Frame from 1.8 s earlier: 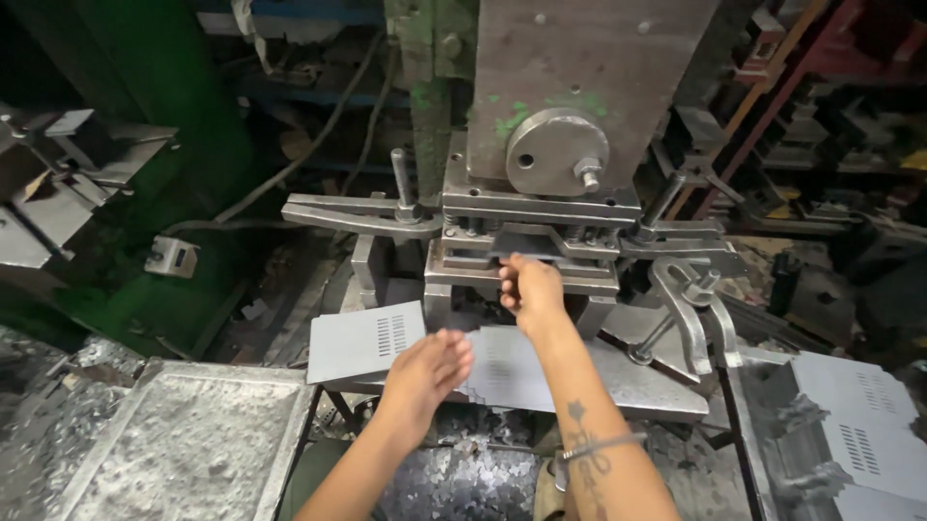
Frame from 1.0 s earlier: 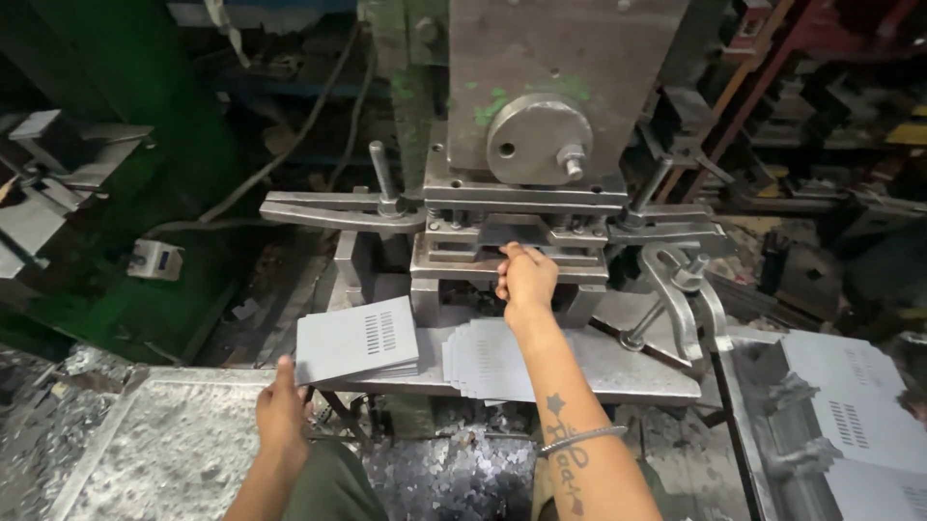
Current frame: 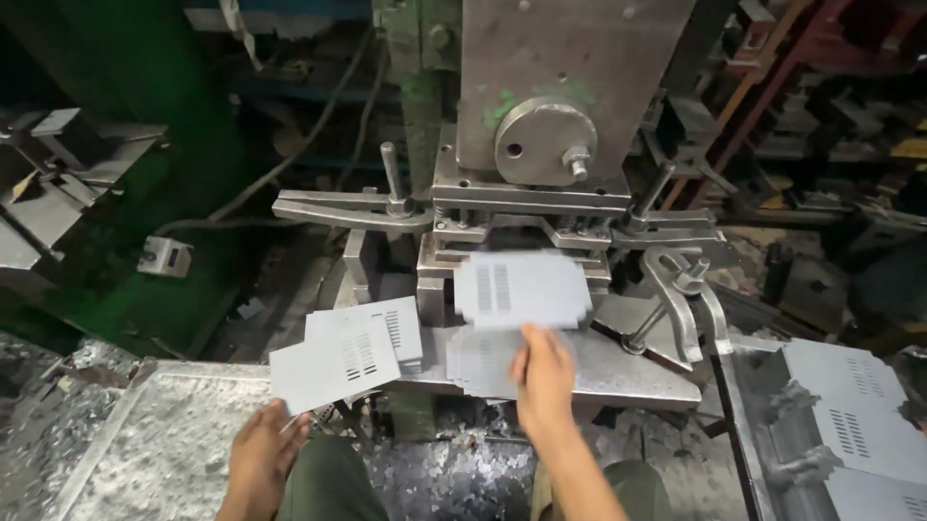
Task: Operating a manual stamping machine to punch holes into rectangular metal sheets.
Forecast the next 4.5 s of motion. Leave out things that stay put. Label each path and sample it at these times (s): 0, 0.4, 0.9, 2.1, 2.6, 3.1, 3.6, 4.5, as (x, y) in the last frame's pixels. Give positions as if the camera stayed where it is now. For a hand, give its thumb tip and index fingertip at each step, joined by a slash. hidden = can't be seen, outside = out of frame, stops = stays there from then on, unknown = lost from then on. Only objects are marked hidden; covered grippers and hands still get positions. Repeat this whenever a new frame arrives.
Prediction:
gray slotted metal sheet: (521, 289) (517, 360) (503, 361) stops
gray slotted metal sheet: (335, 362) (390, 336) (516, 264) (524, 238) (523, 236) (499, 391) (516, 280) (525, 240)
left hand: (274, 410)/(280, 408) (322, 374)/(332, 364) (447, 271)/(463, 280) (416, 335)/(427, 329) (420, 337)/(432, 332) (458, 332)/(468, 340) (458, 291)/(464, 288) (316, 370)/(322, 362)
right hand: (532, 332)/(525, 338) (527, 393)/(515, 418) (511, 281)/(503, 286) (520, 246)/(512, 249) (522, 245)/(519, 245) (544, 381)/(537, 389) (523, 324)/(513, 318) (509, 249)/(502, 250)

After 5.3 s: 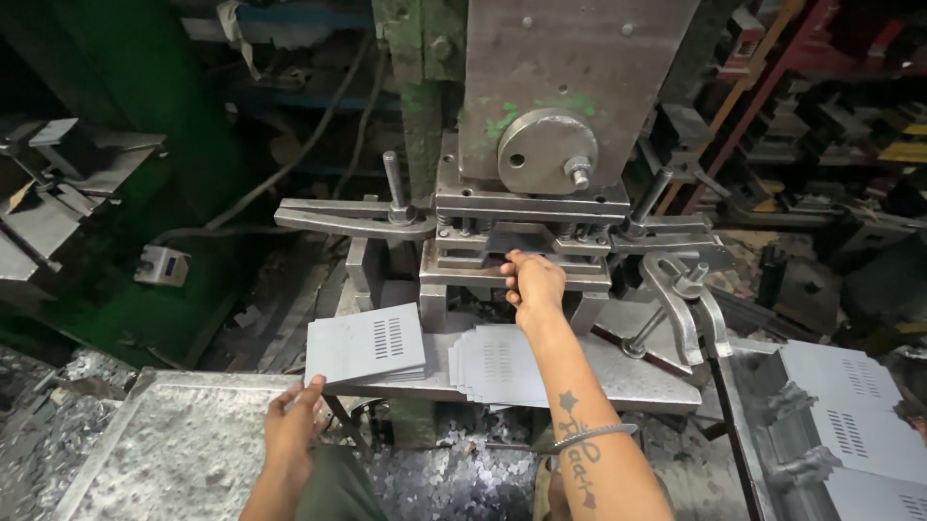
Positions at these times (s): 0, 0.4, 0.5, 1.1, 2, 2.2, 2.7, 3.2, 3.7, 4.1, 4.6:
gray slotted metal sheet: (519, 245) (520, 251) (519, 247) (520, 365) (493, 372) stops
gray slotted metal sheet: (365, 344) (361, 344) (362, 344) (352, 336) (293, 388) (292, 382) (513, 298) (517, 252) stops
left hand: (314, 383)/(303, 389) (300, 370)/(304, 376) (300, 369)/(305, 375) (292, 363)/(288, 364) (242, 383)/(259, 384) (240, 378)/(259, 375) (458, 312)/(467, 311) (394, 344)/(402, 341) (400, 354)/(409, 350) (394, 360)/(402, 356) (375, 377)/(384, 366)
right hand: (517, 255)/(511, 257) (519, 257)/(512, 260) (518, 256)/(511, 259) (535, 394)/(527, 402) (519, 437)/(509, 454) (523, 436)/(511, 450) (526, 335)/(516, 329) (507, 259)/(502, 261) (513, 259)/(510, 258) (516, 258)/(509, 261) (521, 254)/(512, 258)

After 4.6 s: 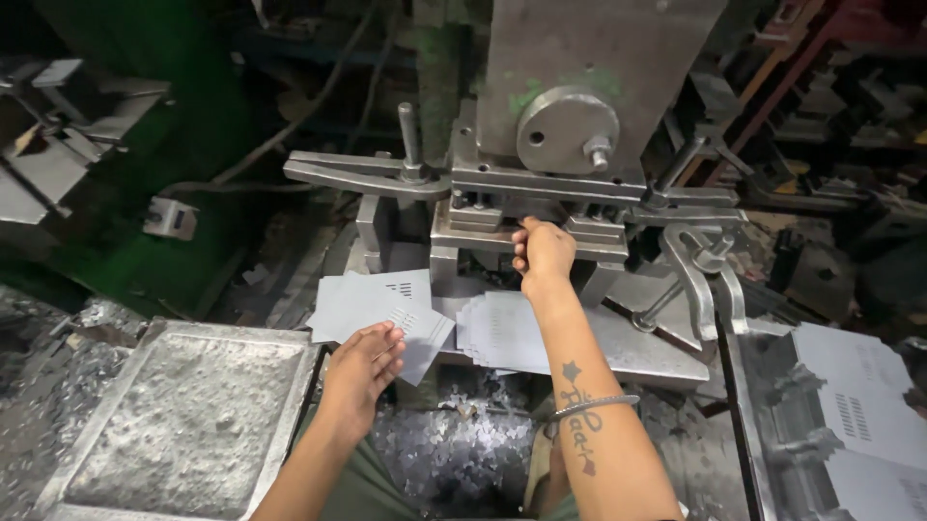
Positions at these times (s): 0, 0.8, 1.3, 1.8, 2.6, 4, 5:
gray slotted metal sheet: (533, 216) (509, 365) (508, 259) (520, 247) (523, 212) (529, 215) (525, 329)
gray slotted metal sheet: (384, 318) (384, 318) (384, 318) (384, 318) (384, 318) (361, 312) (349, 307)
left hand: (380, 337)/(390, 328) (445, 302)/(455, 312) (444, 260)/(460, 263) (464, 241)/(473, 248) (403, 297)/(414, 296) (401, 323)/(382, 295) (277, 335)/(289, 329)
right hand: (533, 220)/(524, 224) (571, 344)/(554, 339) (520, 297)/(508, 295) (528, 272)/(517, 273) (518, 223)/(518, 224) (534, 222)/(525, 225) (536, 364)/(521, 375)

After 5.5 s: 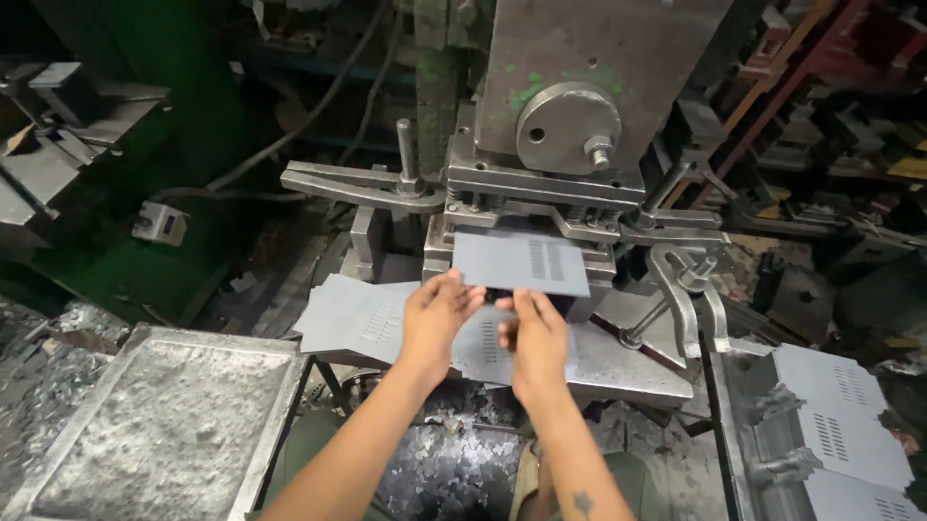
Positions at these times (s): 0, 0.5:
gray slotted metal sheet: (520, 262) (528, 224)
left hand: (453, 281)/(461, 277) (405, 325)/(416, 320)
right hand: (522, 294)/(510, 292) (518, 231)/(511, 236)

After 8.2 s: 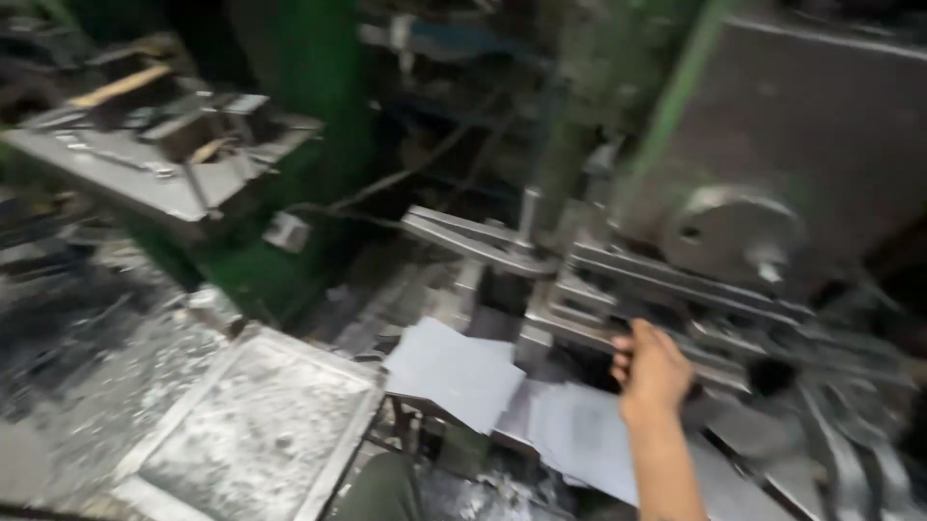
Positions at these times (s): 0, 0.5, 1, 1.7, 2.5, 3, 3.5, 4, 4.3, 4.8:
gray slotted metal sheet: (647, 317) (684, 323) (659, 489) (754, 436) (687, 343) (703, 349) (696, 357) (669, 506) (655, 500) outside
gray slotted metal sheet: (452, 373) (452, 373) (452, 373) (452, 373) (452, 373) (452, 373) (452, 373) (451, 374) (424, 373) (566, 388)
right hand: (643, 324)/(640, 325) (647, 323)/(641, 326) (647, 467)/(638, 473) (638, 409)/(621, 397) (638, 329)/(627, 328) (646, 330)/(633, 330) (642, 332)/(641, 334) (617, 489)/(608, 489) (622, 496)/(601, 507) (590, 476)/(576, 463)

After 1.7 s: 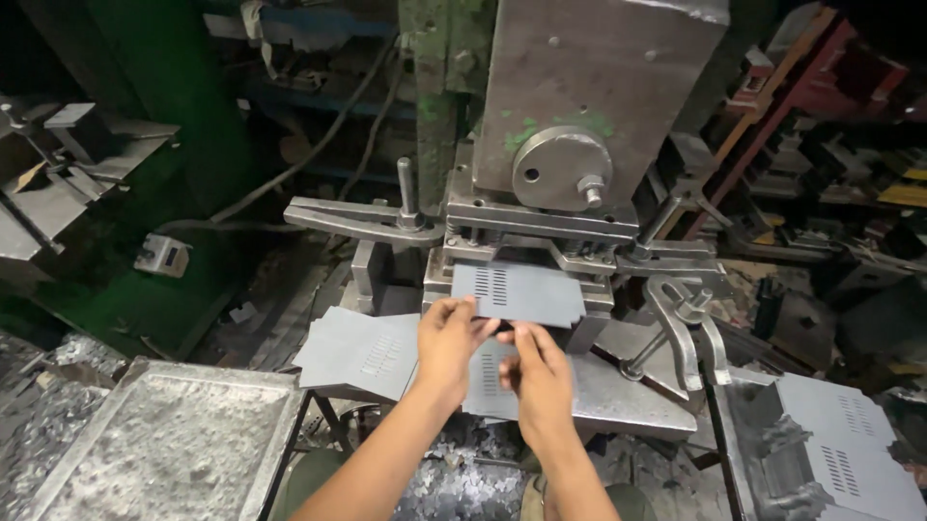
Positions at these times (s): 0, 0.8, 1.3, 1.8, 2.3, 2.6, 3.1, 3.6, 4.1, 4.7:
gray slotted metal sheet: (517, 294) (515, 254) (526, 255) (523, 263) (507, 386) stops
gray slotted metal sheet: (362, 352) (362, 352) (362, 352) (362, 352) (358, 355) (331, 362) (459, 334) (514, 265) (519, 259) (518, 259)
left hand: (466, 303)/(469, 309) (392, 431)/(402, 429) (386, 451)/(396, 451) (376, 466)/(388, 465) (301, 372)/(280, 374) (268, 379)/(268, 375) (381, 355)/(390, 343) (430, 338)/(443, 332) (410, 392)/(423, 387) (399, 408)/(415, 411)
right hand: (523, 334)/(510, 329) (517, 267)/(508, 269) (523, 267)/(513, 269) (520, 269)/(520, 271) (526, 410)/(519, 413) (532, 415)/(518, 431) (499, 405)/(486, 399) (505, 279)/(503, 279) (515, 266)/(508, 267) (514, 265)/(507, 267)

